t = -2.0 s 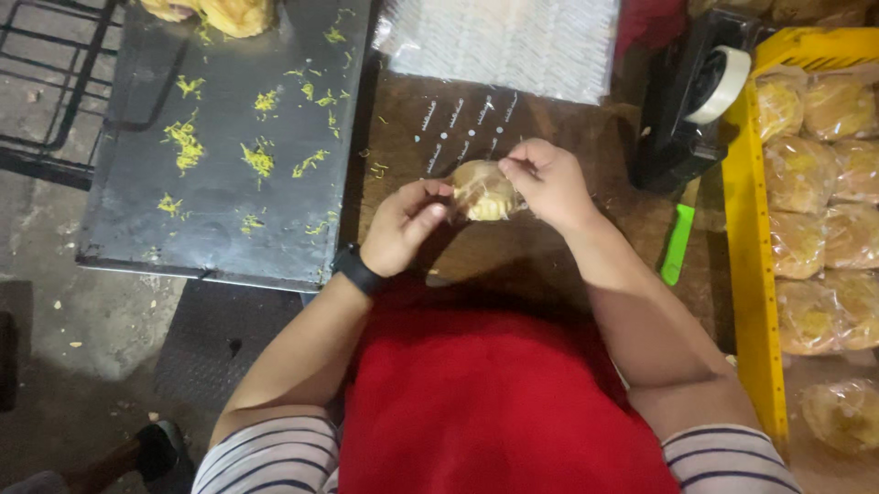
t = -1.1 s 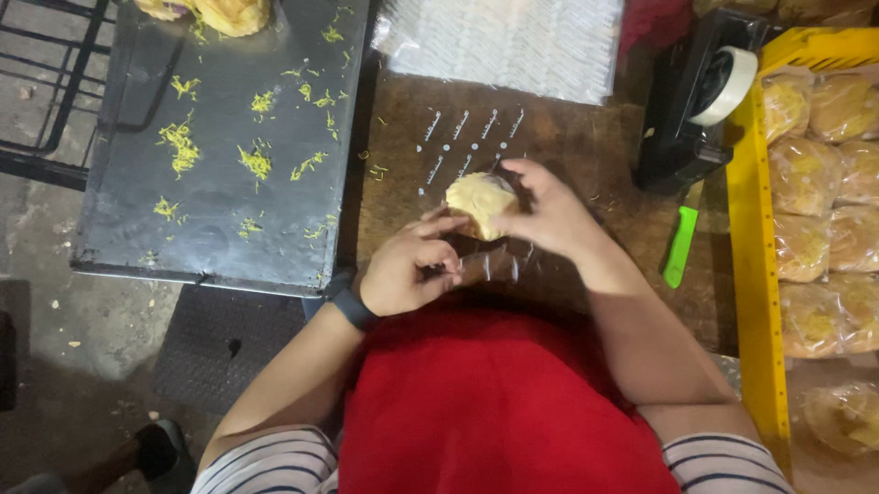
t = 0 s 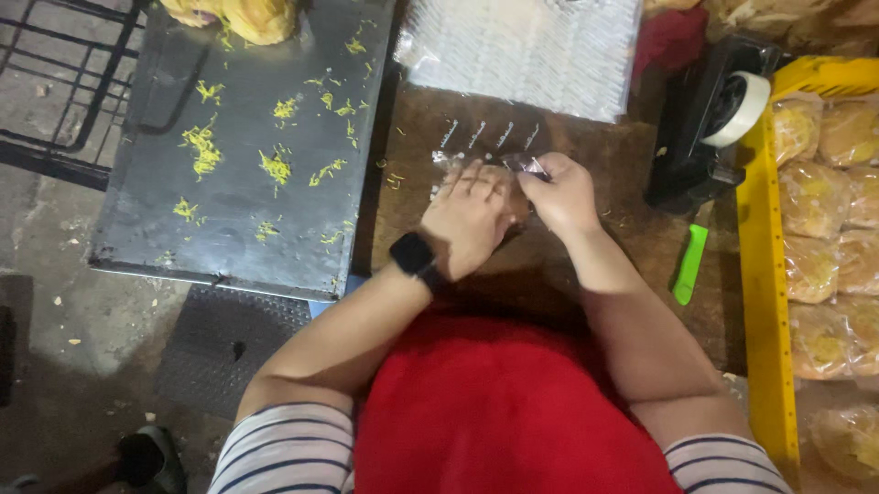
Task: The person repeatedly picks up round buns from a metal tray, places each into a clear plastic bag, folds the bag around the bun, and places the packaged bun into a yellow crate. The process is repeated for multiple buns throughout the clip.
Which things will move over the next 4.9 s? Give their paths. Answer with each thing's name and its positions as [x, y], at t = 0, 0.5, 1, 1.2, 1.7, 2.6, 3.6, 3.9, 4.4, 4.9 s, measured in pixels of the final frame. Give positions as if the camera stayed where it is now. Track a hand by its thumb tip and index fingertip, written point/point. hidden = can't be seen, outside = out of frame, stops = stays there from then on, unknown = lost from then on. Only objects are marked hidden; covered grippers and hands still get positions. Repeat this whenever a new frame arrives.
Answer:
round golden bun: [500, 200] [504, 222] [495, 238] [497, 241] [491, 234] [516, 212] [528, 222] [526, 235] [523, 252] [533, 251]
clear printed plastic bag: [490, 172] [493, 199] [498, 228] [508, 229] [494, 232] [518, 210] [529, 212] [529, 230] [523, 249] [537, 252]
left hand: [508, 218]/[505, 177] [513, 223]/[506, 194] [498, 200]/[482, 162] [478, 235]/[480, 217] [454, 268]/[474, 249] [487, 258]/[507, 243] [500, 242]/[504, 214] [514, 264]/[520, 241] [522, 245]/[534, 220] [517, 277]/[538, 251]
right hand: [525, 177]/[532, 170] [496, 165]/[493, 144] [506, 216]/[490, 183] [496, 273]/[499, 237] [549, 239]/[567, 211] [653, 200]/[654, 205] [541, 244]/[554, 218] [534, 262]/[540, 248] [541, 250]/[534, 233] [738, 190]/[730, 191]

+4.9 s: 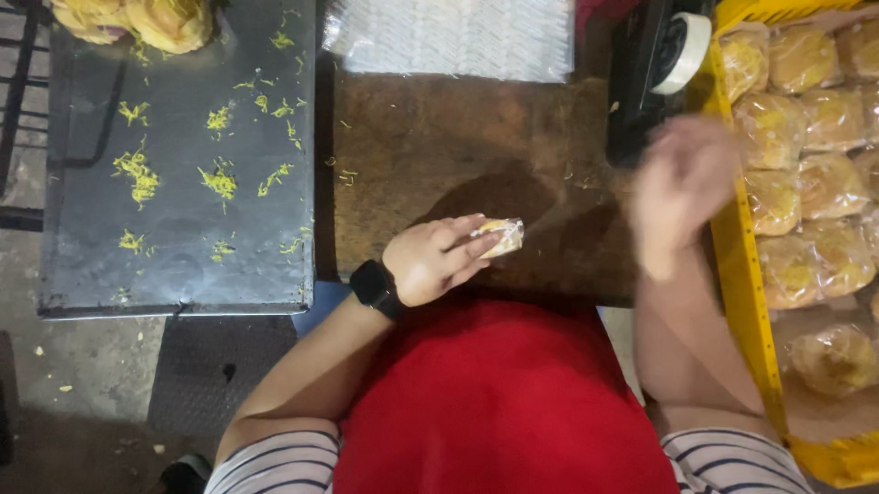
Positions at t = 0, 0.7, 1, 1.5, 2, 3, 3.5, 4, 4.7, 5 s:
round golden bun: [492, 237] [503, 233] [496, 232] [494, 227] [494, 233] [495, 225] [489, 236] [499, 222] [507, 220] [509, 223]
clear printed plastic bag: [496, 237] [507, 232] [502, 230] [494, 223] [511, 228] [498, 216] [489, 231] [505, 219] [512, 220] [513, 218]
left hand: [482, 266]/[496, 237] [498, 267]/[508, 243] [499, 271]/[506, 251] [490, 250]/[467, 228] [480, 254]/[482, 210] [491, 247]/[492, 227] [485, 227]/[494, 211] [490, 250]/[494, 222] [504, 253]/[511, 231] [504, 250]/[501, 226]
right hand: [684, 141]/[677, 143] [595, 190]/[596, 199] [519, 247]/[537, 260] [493, 260]/[500, 216] [537, 263]/[537, 202] [508, 240]/[504, 222] [505, 222]/[505, 209] [702, 107]/[710, 98] [588, 187]/[587, 199] [521, 235]/[539, 228]

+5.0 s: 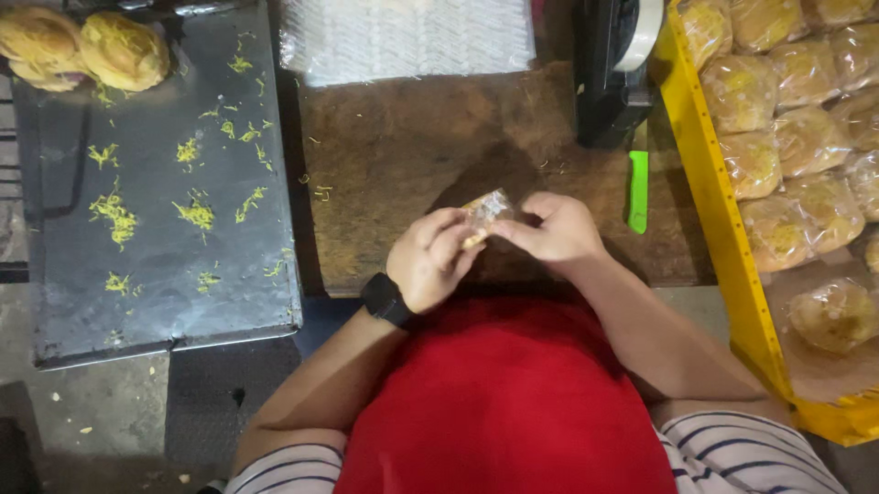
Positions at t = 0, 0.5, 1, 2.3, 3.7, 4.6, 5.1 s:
round golden bun: [483, 220] [636, 192] hidden hidden hidden hidden hidden
clear printed plastic bag: [486, 214] [641, 188] hidden hidden hidden hidden hidden
round golden bun: [125, 51] [125, 51] [125, 51] [125, 51] [198, 42] [443, 198] [456, 200]
clear printed plastic bag: hidden hidden hidden [376, 192] [422, 180] stops
left hand: [480, 247]/[472, 225] [439, 229]/[426, 189] [478, 99]/[476, 80] [454, 277]/[461, 271] [185, 62]/[198, 43] [416, 234]/[425, 190] [420, 191]/[417, 196]
right hand: [498, 230]/[516, 221] [620, 222]/[639, 181] [575, 199]/[577, 176] [489, 254]/[476, 235] [543, 266]/[520, 235] [474, 216]/[480, 206] [459, 166]/[474, 160]

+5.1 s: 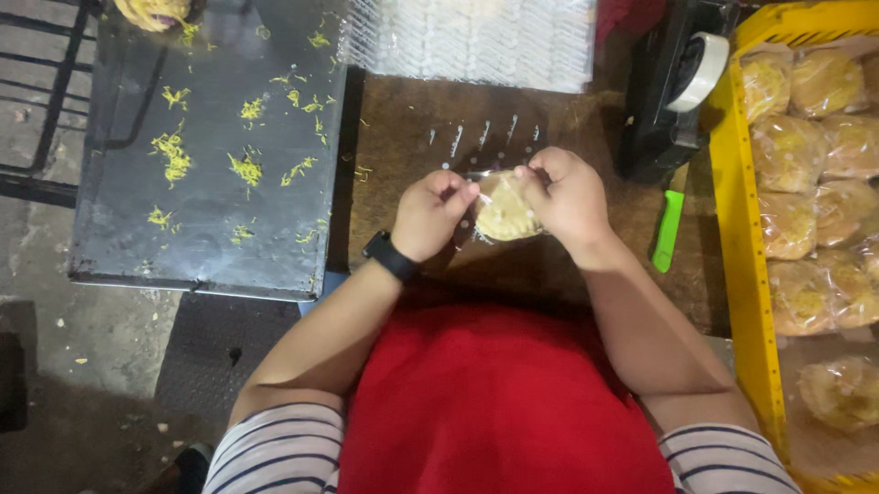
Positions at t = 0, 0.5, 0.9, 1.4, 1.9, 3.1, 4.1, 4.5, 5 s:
round golden bun: [508, 206] [506, 208] [503, 208] [500, 211] [502, 213] [533, 208] [518, 202] [526, 218] [508, 214]
clear printed plastic bag: [492, 181] [497, 186] [499, 184] [495, 204] [503, 206] [555, 197] [534, 194] [540, 219] [514, 216]
left hand: [476, 190]/[471, 194] [514, 260]/[522, 204] [509, 262]/[518, 205] [501, 241]/[495, 197] [464, 200]/[452, 178] [508, 247]/[518, 237] [513, 198]/[507, 167] [505, 246]/[526, 216] [502, 209]/[494, 163]
right hand: [520, 174]/[536, 172] [526, 172]/[540, 160] [501, 147]/[505, 129] [521, 200]/[503, 177] [503, 239]/[508, 214] [715, 159]/[708, 156] [542, 224]/[554, 210] [537, 246]/[546, 223] [527, 214]/[535, 190]

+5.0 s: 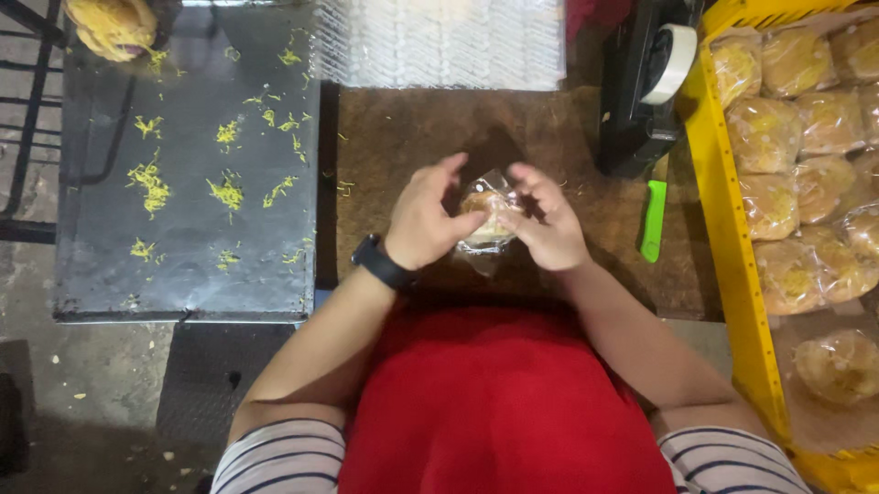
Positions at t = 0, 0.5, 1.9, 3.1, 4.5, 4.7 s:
left hand: [480, 215]/[467, 170] [489, 218]/[492, 196] [486, 256]/[503, 231] [490, 247]/[473, 176] [487, 222]/[478, 212] [488, 214]/[474, 166]
right hand: [506, 218]/[512, 193] [504, 217]/[505, 211] [540, 212]/[539, 222] [538, 242]/[538, 223] [510, 225]/[509, 213] [510, 220]/[518, 197]

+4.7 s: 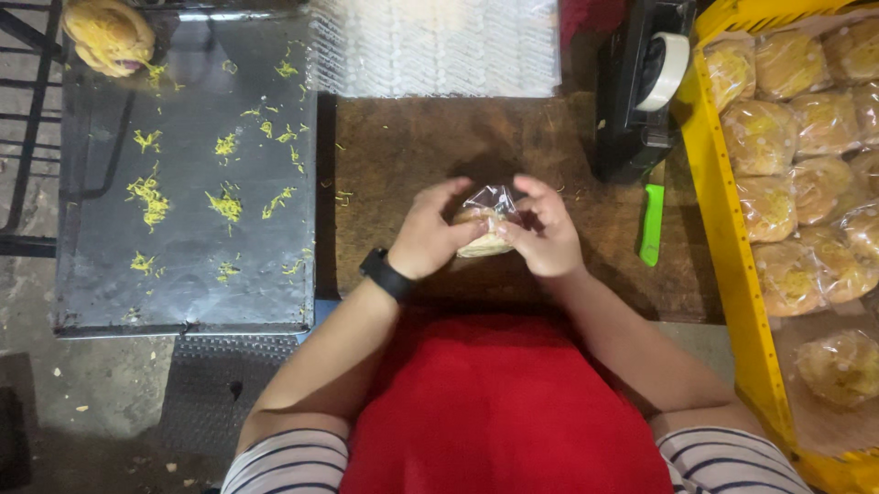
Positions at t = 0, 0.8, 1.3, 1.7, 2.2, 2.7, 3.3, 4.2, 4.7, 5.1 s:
round golden bun: [482, 233] [504, 223] [516, 214] [511, 223] [565, 234] [850, 254] stops
clear printed plastic bag: [486, 221] [508, 222] [519, 213] [515, 220] [567, 231] [846, 253] stops
clear printed plastic bag: hidden hidden hidden hidden hidden hidden [448, 50] [464, 58] [446, 59] [425, 141]
left hand: [483, 223]/[469, 176] [486, 242]/[498, 220] [503, 237]/[513, 215] [507, 250]/[510, 232] [510, 243]/[505, 203] [472, 137]/[466, 99] [451, 100]/[452, 101] [439, 90]/[436, 77] [418, 75]/[421, 72] [433, 180]/[446, 173]
right hand: [505, 228]/[513, 206] [674, 119]/[668, 122] [662, 154]/[658, 154] [521, 236]/[546, 242] [574, 241]/[577, 205] [667, 146]/[660, 134] [526, 100]/[531, 100] [482, 132]/[476, 90] [477, 134]/[478, 106] [472, 130]/[470, 94]

